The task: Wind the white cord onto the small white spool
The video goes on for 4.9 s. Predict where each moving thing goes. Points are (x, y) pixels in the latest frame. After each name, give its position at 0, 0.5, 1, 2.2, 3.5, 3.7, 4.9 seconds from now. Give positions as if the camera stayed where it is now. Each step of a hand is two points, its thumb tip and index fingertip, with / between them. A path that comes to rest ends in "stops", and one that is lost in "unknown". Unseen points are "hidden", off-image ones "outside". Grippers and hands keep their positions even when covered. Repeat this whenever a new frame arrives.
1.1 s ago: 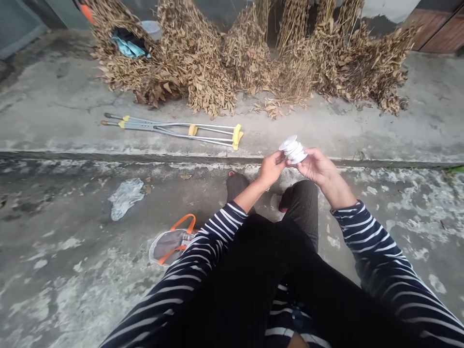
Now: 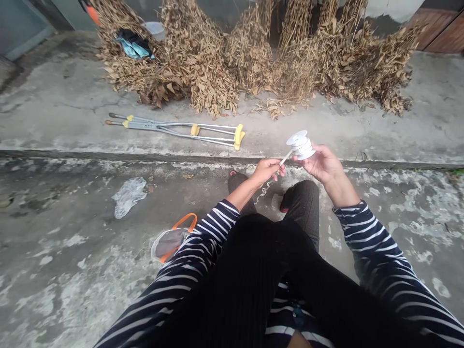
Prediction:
small white spool: (301, 146) (299, 140) (297, 134) (301, 133) (283, 173) (283, 172) hidden
white cord: (281, 164) (289, 159) (287, 148) (284, 161) (268, 160) (267, 160) (299, 91)
left hand: (281, 168)/(283, 169) (272, 197)/(273, 198) (294, 146)/(295, 137) (288, 159)/(290, 162) (269, 142)/(272, 144) (269, 144)/(271, 147) (293, 97)/(296, 109)

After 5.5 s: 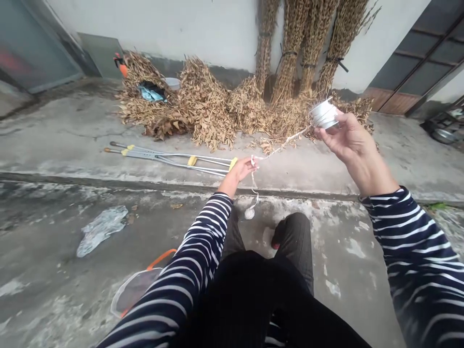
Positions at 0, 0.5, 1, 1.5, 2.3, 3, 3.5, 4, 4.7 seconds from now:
small white spool: (324, 115) (297, 121) (301, 116) (304, 111) (331, 98) (339, 73) (347, 48) (331, 91) (345, 100)
white cord: (265, 157) (285, 161) (287, 165) (283, 159) (286, 164) (323, 117) (310, 127) (297, 149) (274, 160)
left hand: (253, 157)/(257, 160) (291, 136)/(290, 126) (280, 177)/(281, 181) (287, 139)/(286, 125) (268, 188)/(268, 191) (242, 171)/(239, 177) (290, 135)/(289, 119) (294, 159)/(291, 166) unknown
right hand: (328, 113)/(329, 104) (303, 117)/(304, 112) unknown

